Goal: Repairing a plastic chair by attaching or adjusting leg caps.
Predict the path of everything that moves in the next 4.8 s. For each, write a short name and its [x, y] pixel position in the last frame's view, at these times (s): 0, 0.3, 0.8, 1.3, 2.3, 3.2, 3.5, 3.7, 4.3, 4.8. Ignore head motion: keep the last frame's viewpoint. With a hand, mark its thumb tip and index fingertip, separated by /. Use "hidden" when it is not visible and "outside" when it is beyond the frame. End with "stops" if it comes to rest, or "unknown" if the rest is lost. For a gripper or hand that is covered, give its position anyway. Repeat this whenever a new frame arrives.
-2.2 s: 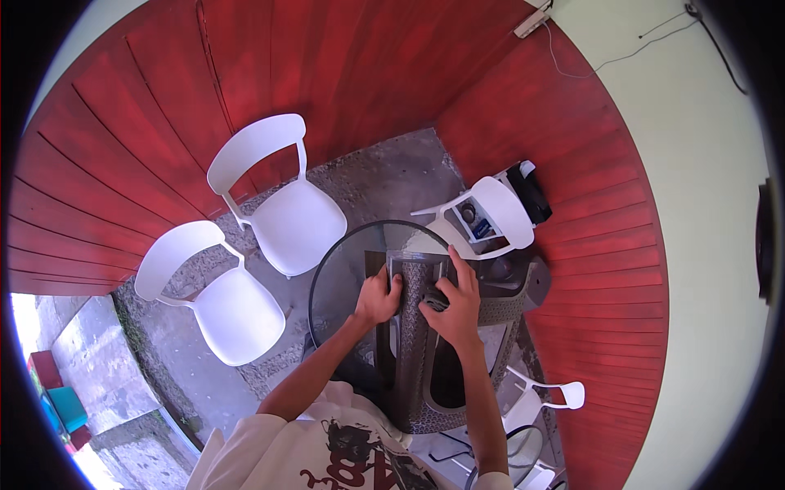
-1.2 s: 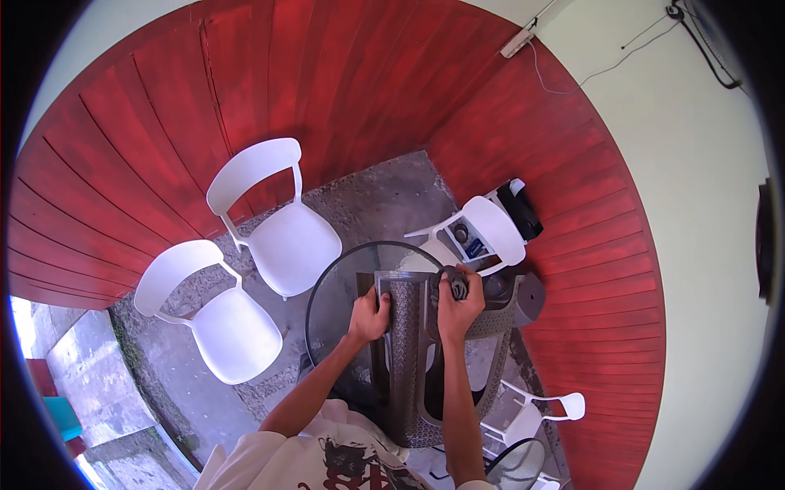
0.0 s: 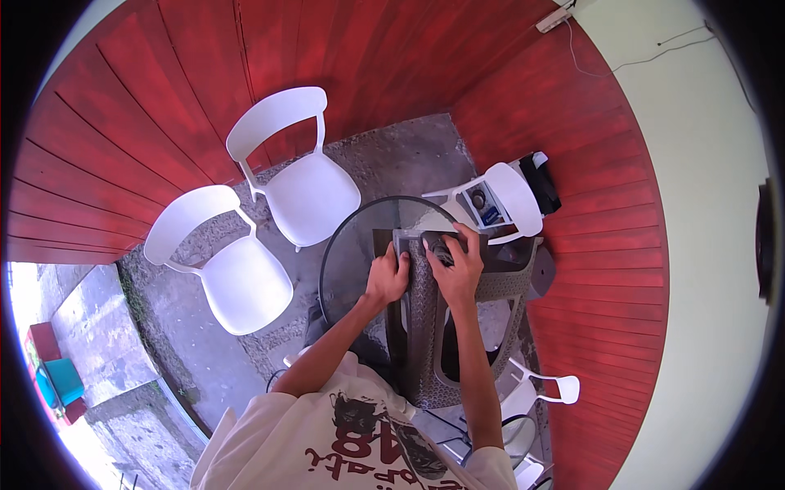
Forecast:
brown woven-pattern plastic stool: [449, 316] [449, 315] [445, 317] [453, 318] [442, 304] [436, 302] [428, 300] [426, 299] [426, 303] [430, 297]
dark folded cloth: [439, 249] [461, 249] [433, 247] [421, 248] [476, 230] [464, 238] [438, 233] [436, 247] [451, 256] [497, 281]
left hand: [405, 252]/[400, 247] [400, 252]/[398, 246] [397, 249]/[396, 245] [400, 254]/[396, 248] [399, 216]/[396, 218] [390, 194]/[390, 206] [399, 187]/[395, 191] [400, 185]/[398, 186] [413, 190]/[408, 192] [395, 185]/[391, 187]
right hand: [430, 252]/[440, 237] [450, 241]/[460, 240] [423, 247]/[437, 238] [413, 256]/[424, 241] [473, 233]/[484, 217] [464, 242]/[456, 215] [448, 236]/[431, 212] [455, 251]/[434, 231] [455, 259]/[447, 234] [492, 277]/[503, 265]

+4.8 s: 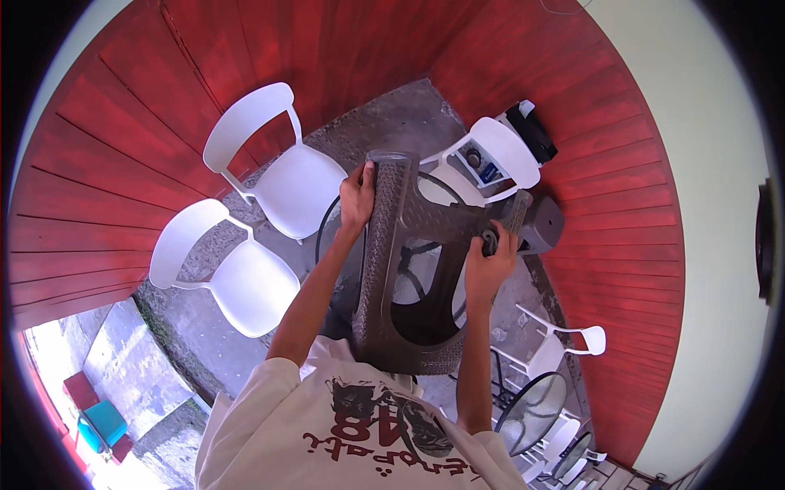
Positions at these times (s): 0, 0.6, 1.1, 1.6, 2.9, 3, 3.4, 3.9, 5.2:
brown woven-pattern plastic stool: [427, 267] [412, 262] [415, 264] [421, 262] [405, 265] [404, 265] [403, 265] [410, 268] [413, 264]
dark folded cloth: [489, 240] [450, 231] [429, 211] [470, 214] [533, 204] [525, 206] [504, 228] [499, 271] [502, 257]
left hand: [369, 161]/[367, 164] [346, 153]/[345, 174] [368, 150]/[363, 163] [371, 151]/[362, 175] [346, 160]/[348, 176] [347, 161]/[347, 177] [340, 162]/[341, 173] [347, 162]/[345, 178] [351, 167]/[355, 181]
right hand: [483, 236]/[493, 222] [446, 229]/[459, 213] [430, 214]/[447, 199] [463, 216]/[478, 202] [529, 196]/[538, 191] [522, 198]/[531, 191] [501, 232]/[506, 216] [497, 277]/[496, 259] [502, 264]/[507, 246]

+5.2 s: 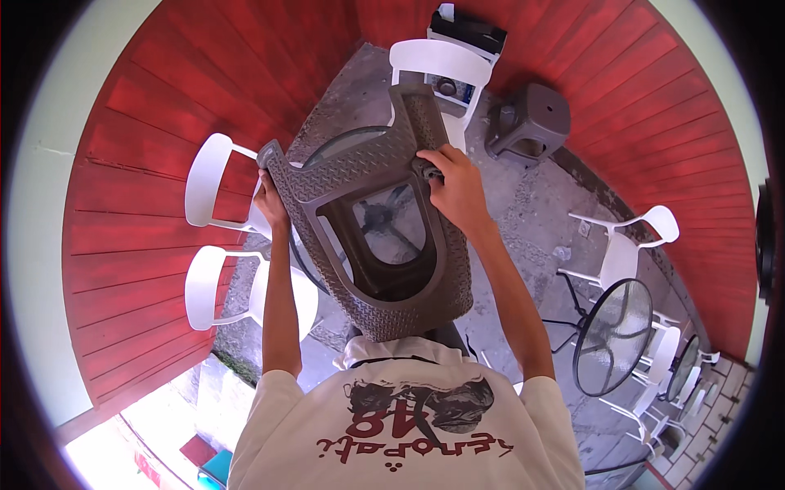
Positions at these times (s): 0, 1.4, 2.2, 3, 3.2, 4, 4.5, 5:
brown woven-pattern plastic stool: [375, 220] [386, 216] [382, 220] [379, 224] [380, 218] [380, 235] [378, 227] [356, 236]
dark folded cloth: [428, 170] [413, 320] [365, 296] [342, 247] [328, 221] [360, 225] [367, 212] [425, 178]
left hand: [261, 170]/[282, 176] [266, 175]/[280, 173] [269, 176]/[288, 183] [270, 182]/[285, 179] [274, 182]/[287, 177] [267, 195]/[283, 193] [267, 195]/[282, 194] [261, 194]/[278, 197]
right hand: [437, 179]/[423, 155] [422, 318]/[416, 297] [379, 305]/[362, 285] [345, 255]/[327, 237] [329, 228]/[322, 208] [349, 224]/[350, 207] [364, 211]/[371, 197] [406, 174]/[423, 171]

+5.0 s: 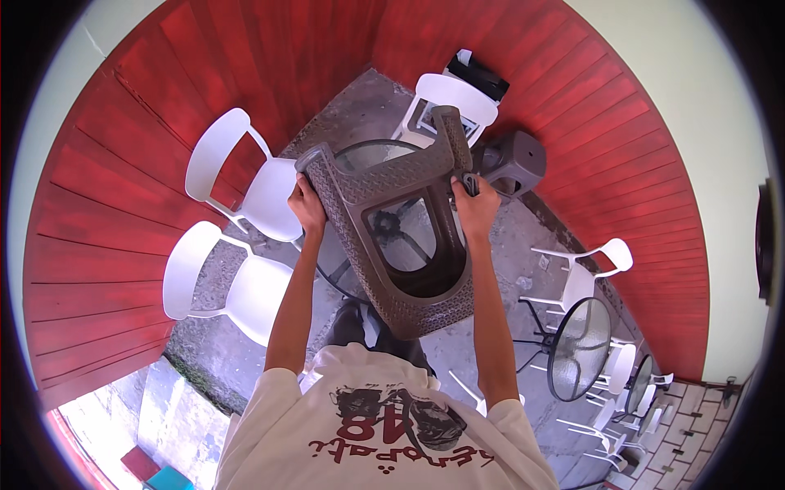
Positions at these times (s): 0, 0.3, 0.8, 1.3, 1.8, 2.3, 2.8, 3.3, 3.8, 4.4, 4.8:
brown woven-pattern plastic stool: [395, 227] [393, 228] [387, 224] [339, 227] [335, 223] [334, 223] [335, 222] [343, 228] [346, 223] [361, 221] [364, 222]
dark folded cloth: [469, 184] [454, 198] [468, 243] [463, 215] [428, 168] [422, 182] [401, 231] [420, 197] [410, 139] [429, 209] [459, 237]
left hand: [299, 171]/[309, 182] [298, 172]/[307, 181] [335, 114]/[329, 122] [424, 144]/[407, 150] [413, 147]/[396, 157] [411, 147]/[400, 152] [405, 138]/[395, 147] [406, 137]/[397, 145] [393, 128]/[385, 138] [388, 115]/[381, 126] [365, 109]/[360, 121]
right hand: [455, 177]/[465, 178] [442, 196]/[452, 191] [458, 239]/[463, 231] [456, 206]/[458, 199] [418, 171]/[424, 159] [411, 179]/[422, 174] [397, 233]/[403, 216] [411, 198]/[418, 184] [409, 143]/[412, 128] [435, 218]/[421, 200] [459, 238]/[449, 224]

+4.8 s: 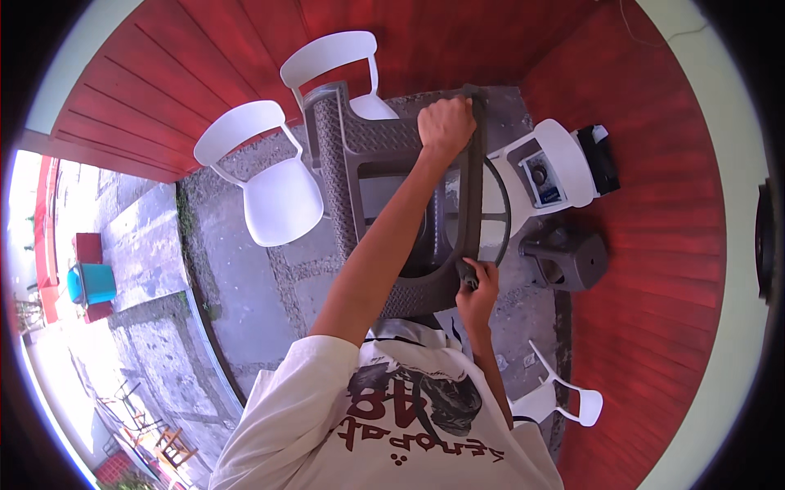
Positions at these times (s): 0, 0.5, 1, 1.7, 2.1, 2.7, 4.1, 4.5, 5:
dark folded cloth: [467, 274] [476, 223] [464, 276] [472, 301] [461, 305] [425, 312] [451, 289] [448, 297] [456, 278]
left hand: [469, 102]/[459, 110] [473, 116]/[454, 110] [462, 126]/[438, 106] [460, 121]/[430, 114] [468, 127]/[441, 117] [466, 126]/[443, 110] [311, 210]/[307, 200] [337, 225]/[322, 212] [335, 224]/[321, 212]
right hand: [467, 275]/[467, 257] [474, 234]/[475, 214] [458, 275]/[465, 259] [455, 300]/[464, 290] [442, 304]/[454, 296] [426, 306]/[435, 298] [442, 288]/[452, 277] [443, 291]/[450, 277] [452, 271]/[460, 266]

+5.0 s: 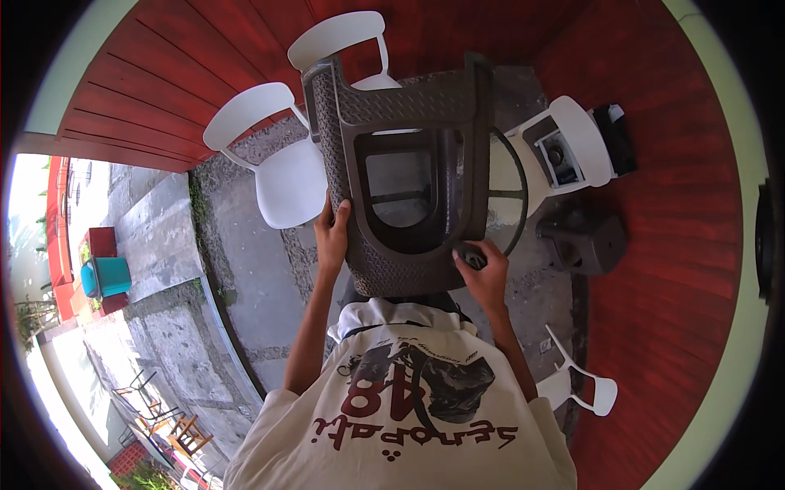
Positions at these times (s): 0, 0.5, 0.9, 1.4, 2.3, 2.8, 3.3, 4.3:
dark folded cloth: [470, 255] [495, 241] [468, 258] [463, 277] [438, 288] [398, 303] [398, 312] [464, 275]
left hand: [342, 200]/[329, 189] [342, 201]/[331, 189] [343, 200]/[332, 189] [347, 198]/[328, 185] [397, 287]/[415, 255] [385, 267]/[393, 265] [390, 308]/[381, 298] [345, 182]/[363, 191]
right hand: [465, 247]/[474, 242] [470, 241]/[480, 239] [459, 261]/[469, 251] [450, 284]/[458, 266] [421, 306]/[448, 267] [399, 325]/[410, 294] [400, 340]/[414, 305] [459, 276]/[476, 265]

